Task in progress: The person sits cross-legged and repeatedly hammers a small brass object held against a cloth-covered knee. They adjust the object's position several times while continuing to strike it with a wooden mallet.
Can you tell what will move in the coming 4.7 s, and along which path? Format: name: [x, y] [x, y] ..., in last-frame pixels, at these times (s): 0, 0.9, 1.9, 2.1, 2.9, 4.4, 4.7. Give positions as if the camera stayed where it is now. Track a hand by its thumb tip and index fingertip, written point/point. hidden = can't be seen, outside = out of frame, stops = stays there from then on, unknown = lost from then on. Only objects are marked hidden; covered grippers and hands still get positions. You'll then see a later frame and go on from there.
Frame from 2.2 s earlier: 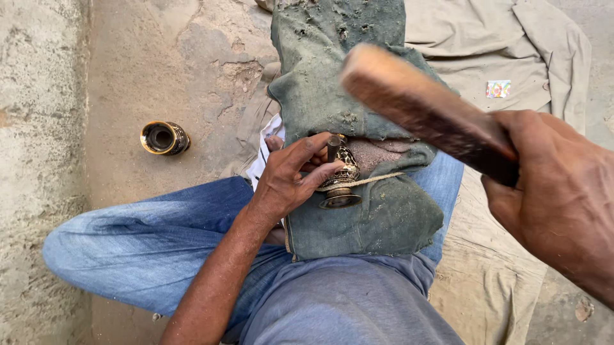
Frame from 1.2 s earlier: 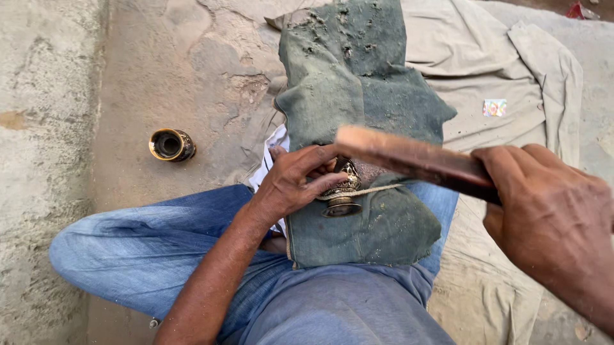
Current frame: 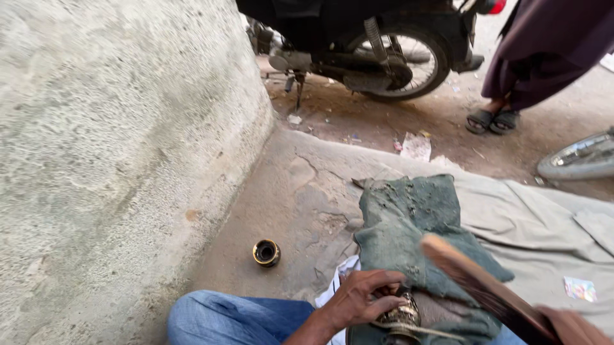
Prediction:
long wooden mallet stick: [489, 292] outside outside outside outside [556, 302] [597, 292]
small dark metal chisel: [396, 288] [469, 303] [467, 313] [465, 313] [451, 305] [414, 296] [411, 295]
left hand: [398, 305]/[400, 280] [462, 324]/[475, 294] [456, 329]/[470, 303] [456, 328]/[475, 303] [445, 322]/[461, 293] [408, 315]/[420, 284] [406, 314]/[414, 283]
right hand: [538, 327]/[534, 304] outside outside outside outside outside outside/[562, 327]

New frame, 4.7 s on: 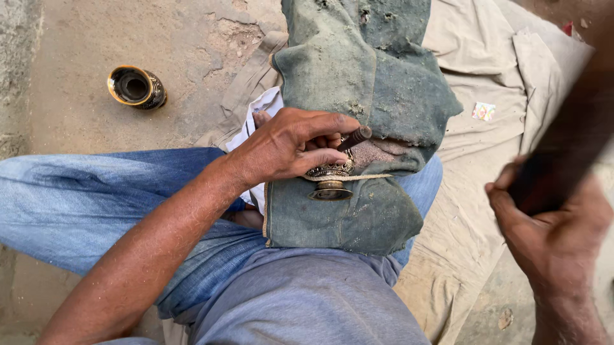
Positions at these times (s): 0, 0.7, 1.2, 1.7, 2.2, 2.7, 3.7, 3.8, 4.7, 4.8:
long wooden mallet stick: [571, 129] [296, 184] [331, 229] [474, 195] [466, 161] [481, 160] [470, 190] [442, 198] [440, 205] [487, 211]
small dark metal chisel: [352, 140] [311, 155] [310, 139] [381, 138] [390, 149] [391, 151] [391, 157] stops
left hand: [342, 163]/[358, 125] [300, 178]/[304, 148] [320, 164]/[318, 135] [377, 162]/[382, 130] [377, 168]/[389, 134] [378, 168]/[395, 137] [376, 175]/[400, 145] [378, 174]/[401, 145] [377, 178]/[410, 149] [378, 178]/[412, 148]
right hand: [491, 189]/[508, 165] [358, 210]/[359, 188] [390, 228]/[392, 215] [438, 237]/[456, 211] [461, 219]/[486, 193] [459, 216]/[487, 206] [444, 231]/[470, 222] [435, 246]/[457, 233] [423, 248]/[447, 237] [434, 241]/[449, 232]

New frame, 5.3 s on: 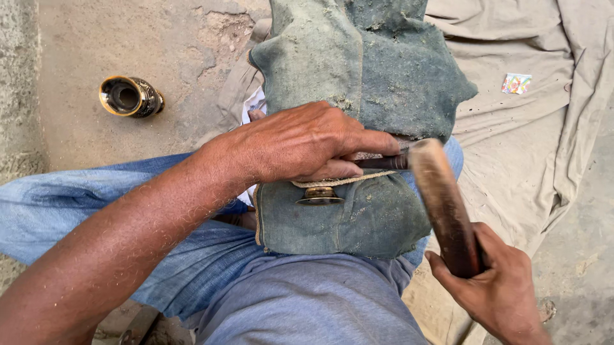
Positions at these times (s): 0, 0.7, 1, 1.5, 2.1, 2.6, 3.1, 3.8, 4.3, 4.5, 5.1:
long wooden mallet stick: [446, 211] [537, 247] [491, 241] [543, 213] [508, 127] [470, 96] [472, 153] [482, 158] [556, 150] [559, 160] [517, 172]
small dark metal chisel: [378, 163] [383, 164] [385, 146] [328, 137] [328, 140] [339, 144] [344, 144] [348, 148] [349, 151] stops
left hand: [358, 180]/[401, 145] [364, 182]/[401, 149] [373, 172]/[413, 145] [331, 166]/[329, 122] [333, 164]/[324, 122] [337, 172]/[333, 128] [337, 168]/[342, 125] [336, 171]/[351, 128] [339, 174]/[359, 134] [337, 176]/[360, 136] [339, 179]/[362, 138]
right hand: [431, 263]/[453, 251] [446, 249]/[468, 243] [435, 254]/[451, 249] [489, 257]/[511, 224] [557, 208]/[578, 167] [501, 188]/[504, 144] [528, 215]/[538, 174] [515, 212]/[531, 187] [500, 218]/[528, 188] [504, 217]/[532, 197] [506, 223]/[533, 205]

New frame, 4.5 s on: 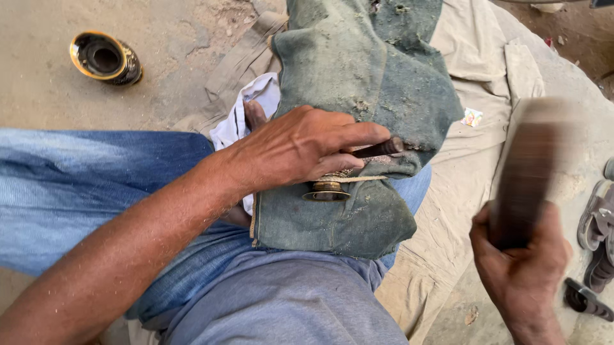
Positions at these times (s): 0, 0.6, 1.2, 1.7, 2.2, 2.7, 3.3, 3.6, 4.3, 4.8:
long wooden mallet stick: [526, 177] [492, 185] [561, 180] [500, 144] [484, 165] [459, 176] [457, 186] [466, 179] [506, 186] [544, 153]
small dark metal chisel: [376, 149] [377, 152] [354, 134] [352, 140] [356, 145] [359, 147] [358, 150] [361, 151] [362, 153] [337, 131]
left hand: [360, 170]/[388, 136] [361, 174]/[392, 139] [350, 157]/[364, 115] [348, 163]/[357, 120] [347, 167]/[360, 127] [348, 168]/[364, 128] [350, 171]/[373, 130] [348, 169]/[372, 134] [349, 171]/[376, 135] [335, 158]/[341, 117]
right hand: [480, 221]/[503, 205] [479, 226]/[502, 212] [479, 225]/[503, 216] [524, 213]/[543, 181] [498, 223]/[522, 191] [494, 225]/[514, 199] [494, 221]/[513, 204] [493, 221]/[515, 205] [489, 217]/[515, 206] [494, 209]/[517, 194]

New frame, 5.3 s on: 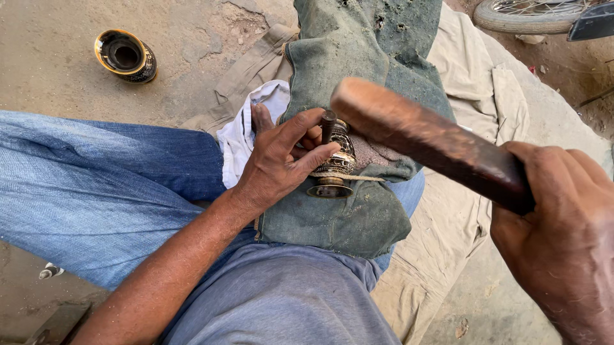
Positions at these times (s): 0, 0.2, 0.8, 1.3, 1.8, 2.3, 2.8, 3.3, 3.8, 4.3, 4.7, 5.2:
long wooden mallet stick: [436, 146] [429, 152] [427, 157] [448, 150] [457, 156] [440, 167] [507, 165] [517, 202] [427, 192] [449, 177] [526, 193] [485, 164]
small dark metal chisel: [326, 127] [329, 135] [334, 141] [339, 138] [343, 141] [345, 144] [346, 129] [396, 146] [400, 160] [391, 149] [385, 146] [375, 141]
left hand: [331, 153]/[325, 114] [333, 156]/[330, 114] [334, 161]/[338, 125] [335, 164]/[345, 126] [338, 162]/[349, 129] [337, 164]/[349, 129] [348, 151]/[357, 120] [378, 164]/[401, 134] [387, 177]/[415, 154] [374, 169]/[393, 140] [371, 166]/[394, 135] [362, 165]/[378, 128]
right hand: [506, 190]/[512, 151] [508, 195]/[508, 152] [496, 205]/[501, 166] [498, 202]/[509, 173] [488, 206]/[504, 184] [496, 214]/[505, 190] [465, 210]/[484, 195] [434, 226]/[463, 212] [431, 222]/[445, 210] [451, 221]/[459, 206] [467, 207]/[489, 196] [480, 191]/[496, 176]

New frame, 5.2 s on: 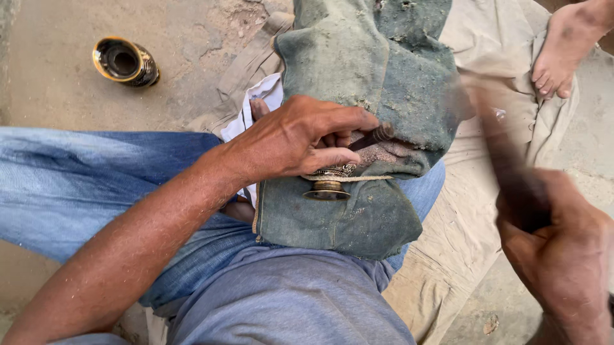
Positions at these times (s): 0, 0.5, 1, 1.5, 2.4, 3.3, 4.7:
long wooden mallet stick: [504, 158] [496, 153] [464, 141] [459, 135] [466, 157] [456, 149] [451, 151]
small dark metal chisel: [369, 138] [357, 141] [346, 134] [337, 140] [302, 204] [294, 215] [251, 149]
thin beige rope: [346, 179] [346, 179] [346, 179] [346, 179] [350, 176] [332, 181] [333, 180]
left hand: [355, 166]/[372, 123] [346, 164]/[370, 124] [337, 160]/[349, 118] [330, 163]/[344, 125] [320, 187]/[317, 179] [296, 211]/[302, 199] [248, 163]/[253, 141]
right hand: [497, 190]/[518, 173] [508, 191]/[529, 181] [517, 195]/[531, 167] [504, 186]/[522, 160] [402, 184]/[423, 173] [390, 185]/[412, 175] [389, 185]/[407, 175]

